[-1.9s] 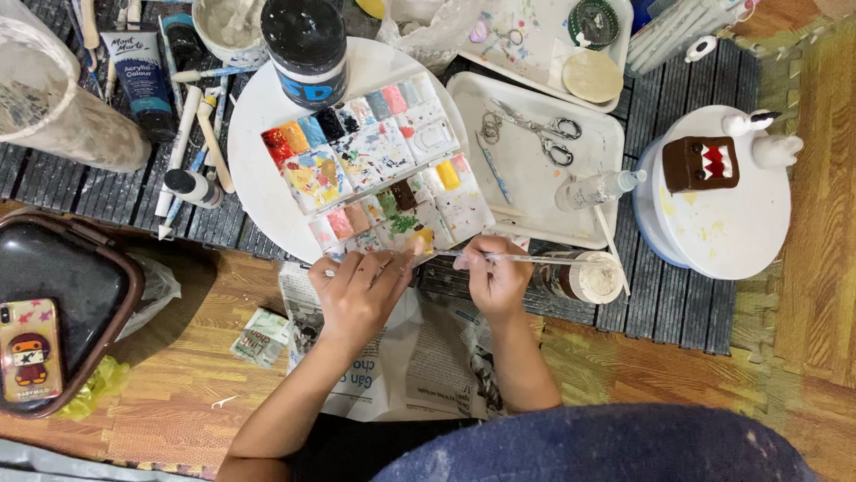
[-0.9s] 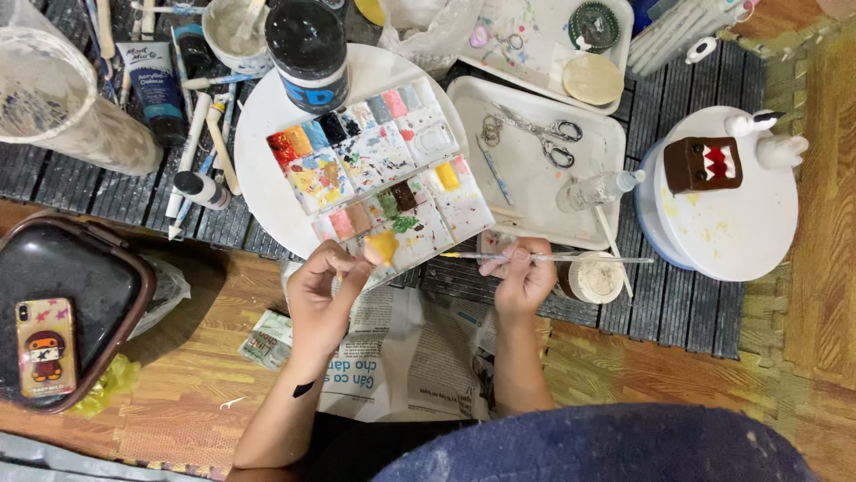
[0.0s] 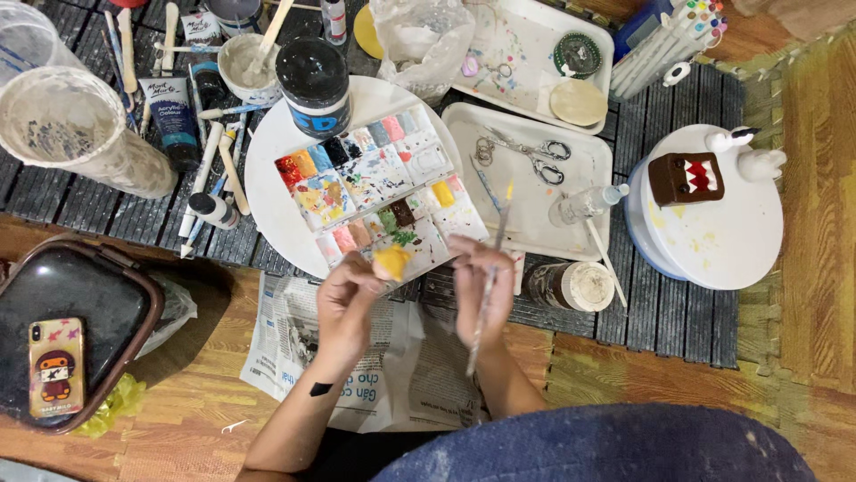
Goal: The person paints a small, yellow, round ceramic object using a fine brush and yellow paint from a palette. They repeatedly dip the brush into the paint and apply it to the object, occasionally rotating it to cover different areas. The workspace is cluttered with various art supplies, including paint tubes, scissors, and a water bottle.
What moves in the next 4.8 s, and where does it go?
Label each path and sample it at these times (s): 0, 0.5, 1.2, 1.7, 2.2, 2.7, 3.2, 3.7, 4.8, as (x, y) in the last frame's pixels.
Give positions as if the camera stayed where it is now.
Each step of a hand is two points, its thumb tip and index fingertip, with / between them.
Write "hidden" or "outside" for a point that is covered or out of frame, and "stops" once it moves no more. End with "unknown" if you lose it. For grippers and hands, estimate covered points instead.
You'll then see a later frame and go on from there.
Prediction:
small yellow ceramic figurine: (389, 262) (339, 244) (396, 242) (406, 244) (410, 245) (409, 246) (408, 248) (427, 234) (424, 226)
fine paintbrush with clear handle: (490, 278) (493, 217) (527, 291) (519, 309) (522, 303) (526, 291) (541, 283) (530, 294) (528, 289)
left hand: (381, 284)/(375, 293) (332, 267)/(327, 275) (390, 265)/(384, 275) (398, 265)/(389, 277) (401, 267)/(395, 276) (400, 267)/(394, 278) (386, 259)/(385, 267) (404, 248)/(402, 258) (405, 248)/(399, 261)
right hand: (462, 260)/(473, 251) (491, 213)/(484, 205) (506, 273)/(501, 267) (475, 293)/(479, 277) (478, 286)/(482, 272) (486, 279)/(486, 267) (527, 275)/(524, 269) (511, 291)/(517, 279) (508, 280)/(517, 266)

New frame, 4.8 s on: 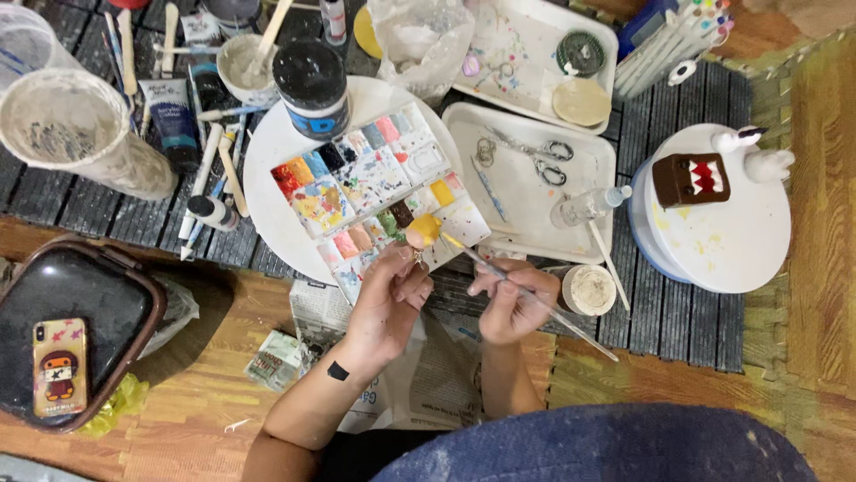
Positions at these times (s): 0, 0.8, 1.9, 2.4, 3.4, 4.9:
small yellow ceramic figurine: (423, 232) (428, 231) (418, 223) (421, 223) (424, 239) (454, 258)
fine paintbrush with clear handle: (528, 296) (531, 293) (513, 302) (511, 303) (494, 280) (508, 287)
left hand: (404, 253)/(397, 267) (410, 250)/(403, 262) (403, 242)/(404, 248) (404, 245)/(402, 256) (413, 262)/(400, 272) (442, 276)/(438, 270)
right hand: (508, 287)/(517, 273) (514, 282)/(512, 273) (491, 287)/(498, 277) (490, 286)/(496, 276) (458, 263)/(472, 255) (452, 275)/(498, 259)

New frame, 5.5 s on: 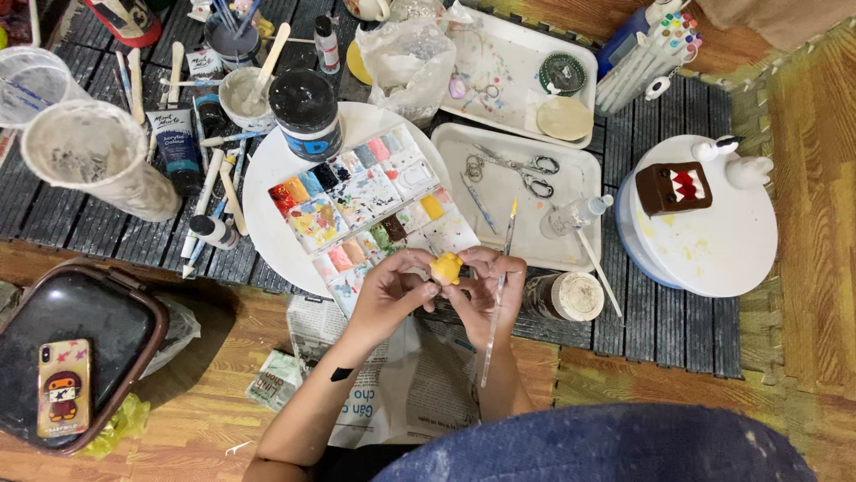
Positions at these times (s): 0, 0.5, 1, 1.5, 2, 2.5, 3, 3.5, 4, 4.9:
small yellow ceramic figurine: (445, 269) (442, 268) (388, 266) (379, 276) (391, 270) (404, 271) (405, 267) (402, 263) (405, 259) (410, 269)
fine paintbrush with clear handle: (499, 293) (497, 294) (515, 254) (495, 253) (506, 282) (490, 331) (494, 330) (486, 338) (516, 267) (472, 212)
left hand: (430, 287)/(430, 266) (433, 287)/(432, 263) (386, 284)/(358, 243) (376, 287)/(359, 273) (383, 279)/(364, 266) (401, 288)/(374, 249) (402, 285)/(375, 246) (398, 276)/(375, 246) (393, 276)/(392, 248) (396, 287)/(406, 241)
right hand: (448, 286)/(488, 266) (446, 284)/(485, 273) (506, 251)/(496, 240) (466, 227)/(469, 228) (479, 257)/(485, 254) (460, 318)/(474, 309) (459, 311)/(477, 306) (451, 316)/(465, 311) (490, 261)/(489, 263) (421, 233)/(434, 240)

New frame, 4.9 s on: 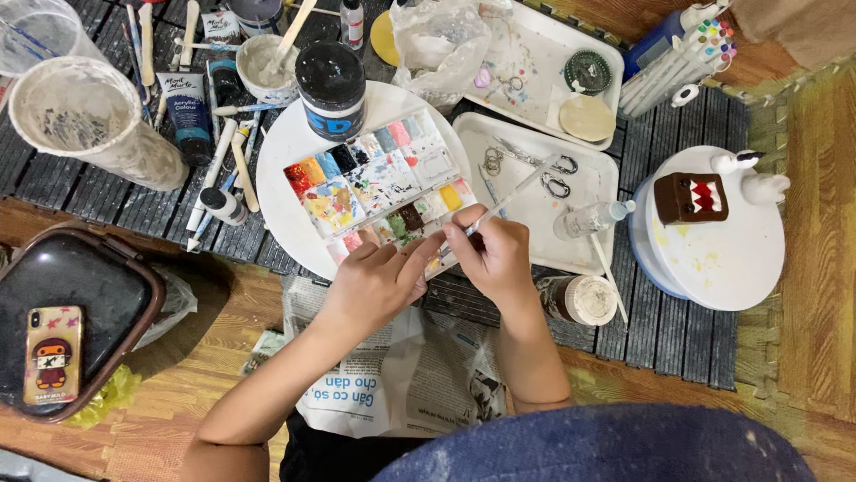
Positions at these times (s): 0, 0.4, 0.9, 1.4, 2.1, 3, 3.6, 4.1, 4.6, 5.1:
small yellow ceramic figurine: (432, 257) (432, 258) (426, 266) (426, 267) (428, 270) (415, 257) (413, 245) stops
fine paintbrush with clear handle: (502, 204) (500, 209) (519, 235) (521, 235) (526, 233) (546, 271) (525, 304) (520, 280) (509, 299) (514, 308)
left hand: (415, 274)/(431, 229) (409, 275)/(429, 229) (407, 273)/(402, 233) (409, 280)/(407, 237) (419, 294)/(413, 251) (409, 275)/(386, 221) (410, 261)/(378, 215) (410, 269)/(383, 218) (409, 263)/(385, 224) (407, 261)/(383, 221)
right hand: (448, 221)/(460, 230) (478, 204)/(480, 216) (501, 231)/(488, 238) (512, 229)/(499, 236) (514, 230)/(501, 239) (513, 259)/(509, 259) (485, 285)/(479, 272) (492, 269)/(487, 261) (475, 281)/(472, 278) (471, 280)/(465, 282)

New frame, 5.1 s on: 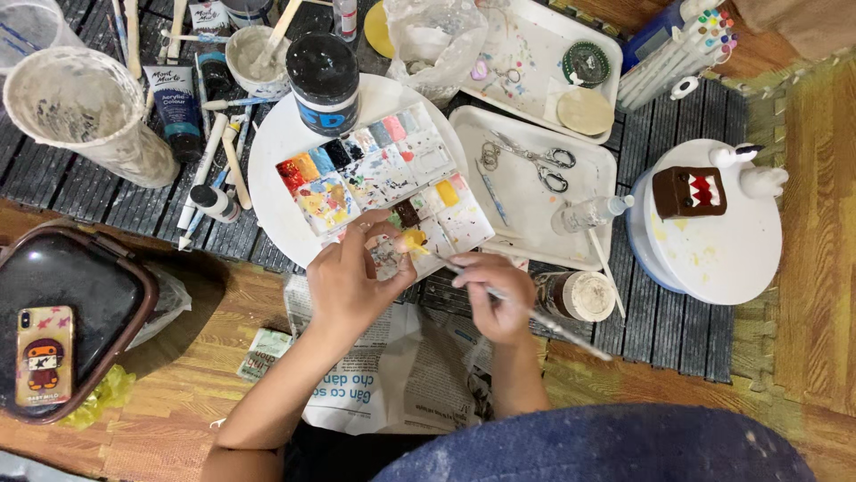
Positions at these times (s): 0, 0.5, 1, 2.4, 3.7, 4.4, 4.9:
fine paintbrush with clear handle: (512, 303) (527, 298) (527, 305) (535, 283) (522, 301) (522, 317) (507, 315)
right hand: (469, 274)/(462, 276) (486, 275)/(483, 271) (486, 276)/(486, 272) (496, 272)/(485, 268) (477, 279)/(471, 273) (477, 282)/(475, 279) (460, 281)/(461, 275)

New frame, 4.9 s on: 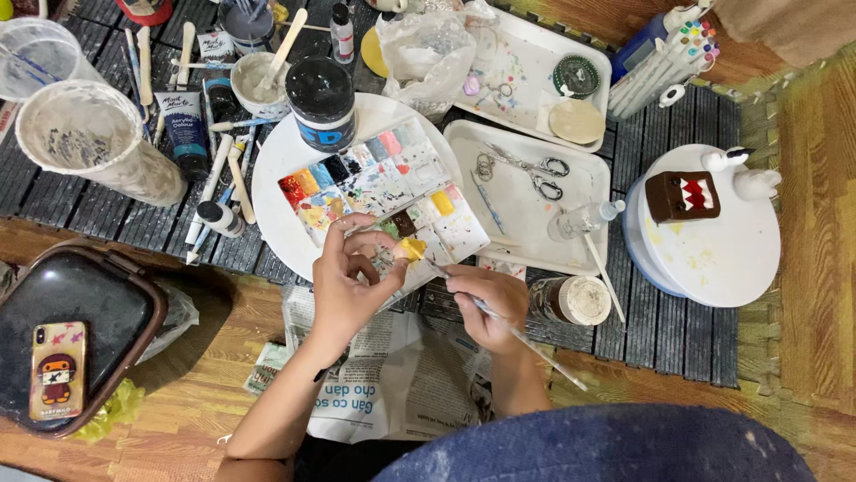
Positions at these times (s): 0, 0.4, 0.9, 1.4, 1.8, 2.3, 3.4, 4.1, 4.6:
fine paintbrush with clear handle: (502, 321) (501, 319) (514, 326) (524, 308) (539, 270) (524, 305) (525, 303) (484, 330) (501, 327)
left hand: (403, 264)/(370, 222) (401, 263)/(369, 222) (395, 259)/(363, 222) (383, 261)/(374, 225) (386, 267)/(363, 226) (414, 268)/(391, 224) (390, 282)/(376, 268) (403, 289)/(389, 274) (400, 292)/(389, 276)
right hand: (456, 289)/(456, 283) (454, 290)/(454, 284) (465, 295)/(457, 293) (491, 293)/(484, 288) (508, 255)/(505, 250) (494, 288)/(493, 283) (496, 289)/(494, 283) (443, 300)/(448, 295) (456, 296)/(460, 292)

